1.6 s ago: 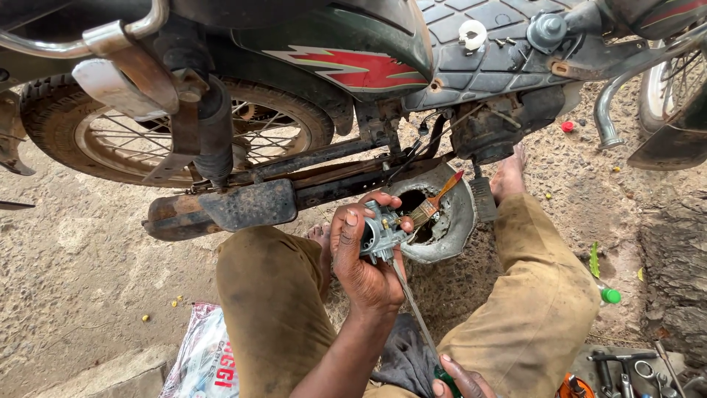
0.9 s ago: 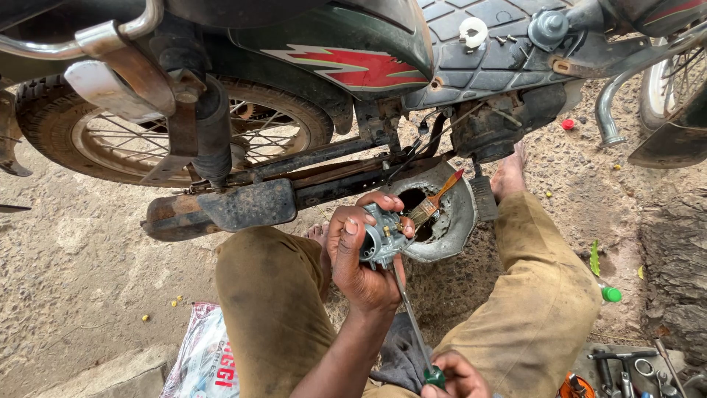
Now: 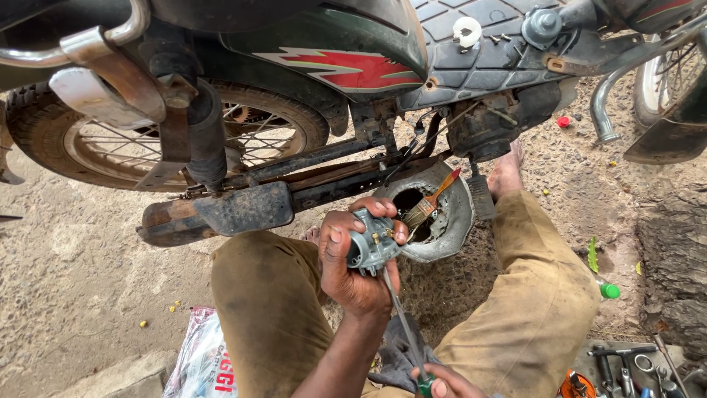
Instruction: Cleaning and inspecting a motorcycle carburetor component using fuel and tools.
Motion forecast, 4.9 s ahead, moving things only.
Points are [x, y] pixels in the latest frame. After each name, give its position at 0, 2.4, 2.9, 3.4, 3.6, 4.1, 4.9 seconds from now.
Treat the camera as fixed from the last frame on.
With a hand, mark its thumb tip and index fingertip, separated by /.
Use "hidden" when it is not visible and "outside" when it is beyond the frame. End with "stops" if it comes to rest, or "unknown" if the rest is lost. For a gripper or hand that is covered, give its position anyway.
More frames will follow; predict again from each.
silver carburetor body: [371, 243] [435, 229] [429, 239] [424, 266] [417, 282] [407, 255] [424, 286]
green-handled screwdriver: [410, 336] [414, 361] stops
grey cloth rag: [398, 356] [398, 356] [388, 316] [435, 299] [449, 278] [421, 293] [459, 311]
left hand: [338, 233]/[360, 229] [428, 197]/[439, 208] [428, 206]/[437, 226] [428, 227]/[420, 259] [427, 244]/[419, 271] [421, 224]/[431, 238] [431, 262]/[422, 260]

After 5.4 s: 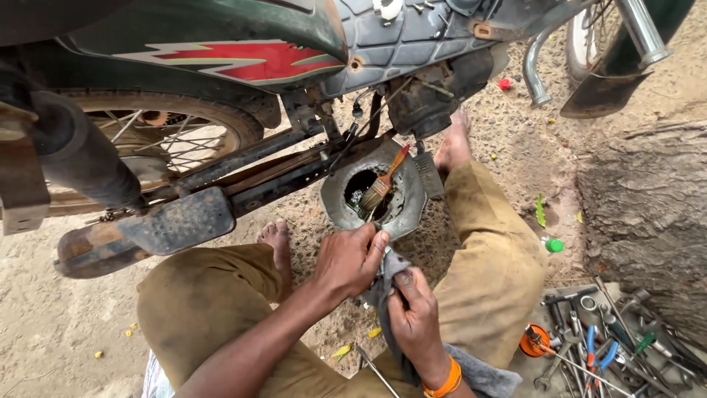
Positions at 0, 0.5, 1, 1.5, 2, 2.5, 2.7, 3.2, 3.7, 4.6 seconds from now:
silver carburetor body: [388, 265] [378, 277] [395, 261] [399, 249] [382, 259] [385, 250] [392, 254] [381, 252] [371, 280] [369, 255]
grey cloth rag: [389, 304] [401, 277] [352, 331] [386, 324] [411, 269] [372, 327] [376, 321] [396, 279] [420, 294] [402, 306]
left hand: [382, 232]/[371, 252] [388, 239]/[381, 265] [377, 229]/[391, 247] [383, 235]/[396, 236] [367, 217]/[371, 249] [367, 231]/[379, 234] [374, 253]/[384, 229] [364, 215]/[372, 242] [380, 241]/[369, 271] [366, 211]/[372, 239]
right hand: [393, 291]/[390, 272] [398, 274]/[400, 263] [343, 323]/[347, 313] [389, 285]/[389, 275] [398, 279]/[392, 266] [385, 298]/[376, 281] [395, 299]/[393, 267] [386, 290]/[372, 270] [422, 278]/[413, 268] [416, 291]/[421, 269]

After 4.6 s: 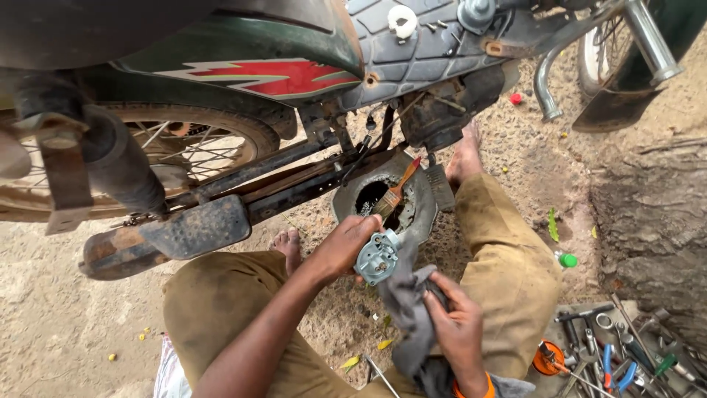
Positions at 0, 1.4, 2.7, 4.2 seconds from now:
silver carburetor body: [378, 259] [384, 230] [356, 241] [362, 242]
grey cloth rag: [410, 310] [335, 285] stops
white plastic carburetor float: [402, 21] [402, 21] [398, 182] [401, 187]
left hand: [376, 215]/[381, 243] [373, 204]/[388, 213] [383, 190]/[394, 195] [389, 192]/[399, 198]
right hand: [424, 295]/[429, 274] [420, 35]/outside [385, 196]/[428, 155] [433, 117]/[439, 120]

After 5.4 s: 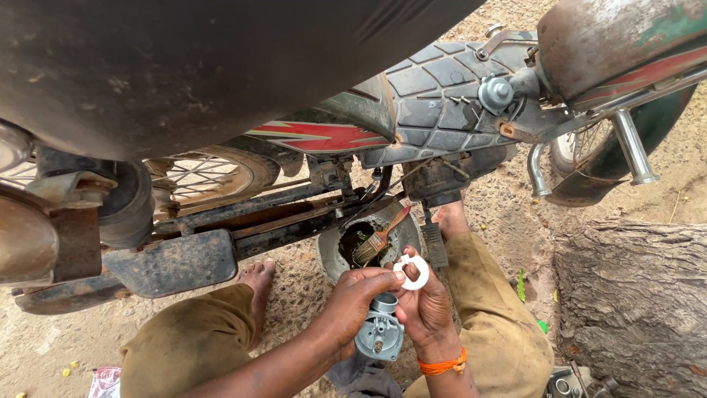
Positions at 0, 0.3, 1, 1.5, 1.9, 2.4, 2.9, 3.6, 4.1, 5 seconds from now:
silver carburetor body: [380, 329] [380, 329] [382, 328] [382, 329] [383, 330] [382, 327] [382, 308] [377, 289] [377, 288] [386, 277]
white plastic carburetor float: [411, 272] [410, 271] [412, 271] [413, 273] [414, 273] [410, 269] [429, 260] [384, 296] [381, 294] [386, 280]
left hand: [395, 275]/[404, 287] [396, 273]/[404, 288] [397, 272]/[406, 288] [399, 274]/[408, 287] [400, 276]/[409, 286] [396, 271]/[406, 280] [380, 256]/[394, 277] [371, 245]/[386, 264] [371, 247]/[387, 266] [380, 254]/[383, 245]
right hand: [414, 267]/[406, 251] [414, 265]/[406, 252] [416, 265]/[411, 254] [415, 264]/[412, 255] [415, 265]/[413, 257] [444, 270]/[437, 244] [419, 278]/[437, 251] [375, 316]/[404, 283] [370, 314]/[400, 277] [369, 298]/[401, 258]

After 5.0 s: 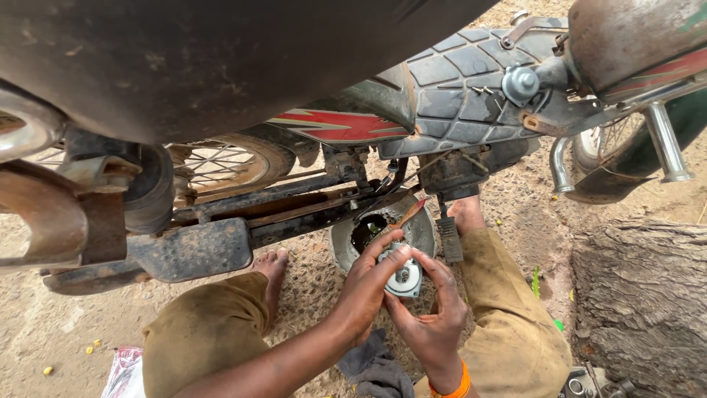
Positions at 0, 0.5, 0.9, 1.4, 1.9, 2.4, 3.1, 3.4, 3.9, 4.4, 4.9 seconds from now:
silver carburetor body: [402, 272] [399, 274] [399, 274] [406, 270] [408, 268] [425, 267] [424, 266] [423, 267] [428, 266] stops
white plastic carburetor float: [403, 275] [400, 279] [402, 281] [407, 278] [411, 276] [425, 287] [424, 285] [423, 286] [427, 283] stops
thin metal float pin: hidden hidden hidden hidden hidden [458, 274] [440, 280] [440, 280] stops
left hand: [398, 248]/[400, 239] [405, 268]/[409, 247] [409, 271]/[411, 249] [412, 266]/[413, 242] [415, 265]/[419, 238] [434, 283]/[440, 248] [436, 284]/[439, 248] [436, 285]/[439, 249] [442, 286]/[443, 244] [445, 283]/[442, 237] [442, 284]/[436, 241]
right hand: [385, 293]/[420, 254] [418, 284]/[430, 258] [476, 220]/[473, 217] [501, 111]/[505, 118] [503, 118]/[508, 125] [472, 271]/[472, 261] [445, 288]/[446, 279] [446, 287]/[446, 280] [446, 286]/[445, 281] [446, 282]/[443, 281] [452, 284]/[447, 273]

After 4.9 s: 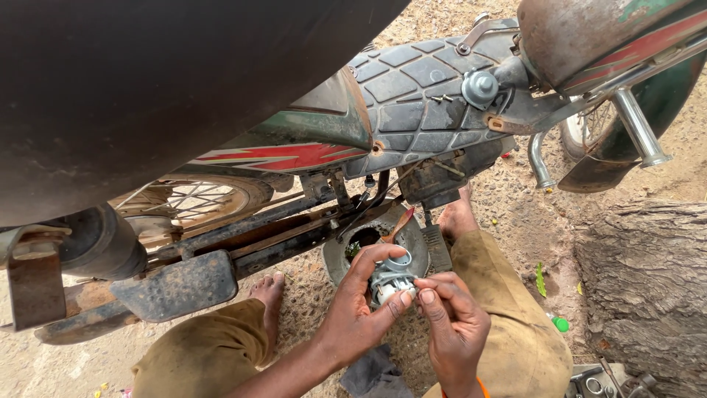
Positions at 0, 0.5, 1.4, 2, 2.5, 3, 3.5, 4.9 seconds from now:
silver carburetor body: [393, 275] [387, 271] [386, 277] [374, 277] [376, 281] [377, 281] [360, 283] [383, 268]
white plastic carburetor float: [394, 292] [394, 290] [393, 296] [374, 300] [377, 304] [379, 302] [360, 306] [388, 270]
thin metal float pin: [412, 285] [403, 274] [402, 280] hidden hidden hidden hidden hidden
left hand: [410, 296]/[402, 253] [385, 278]/[395, 250] [387, 280]/[395, 257] [373, 261]/[383, 245] [381, 273]/[389, 256] [381, 271]/[389, 254] [351, 273]/[378, 225] [365, 244]/[381, 246]
right hand: [426, 293]/[421, 282] [419, 295]/[412, 274] [419, 295]/[409, 281] [402, 302]/[402, 291] [398, 297]/[401, 287] [402, 297]/[405, 288] [378, 339]/[377, 327] [494, 140]/[517, 116]

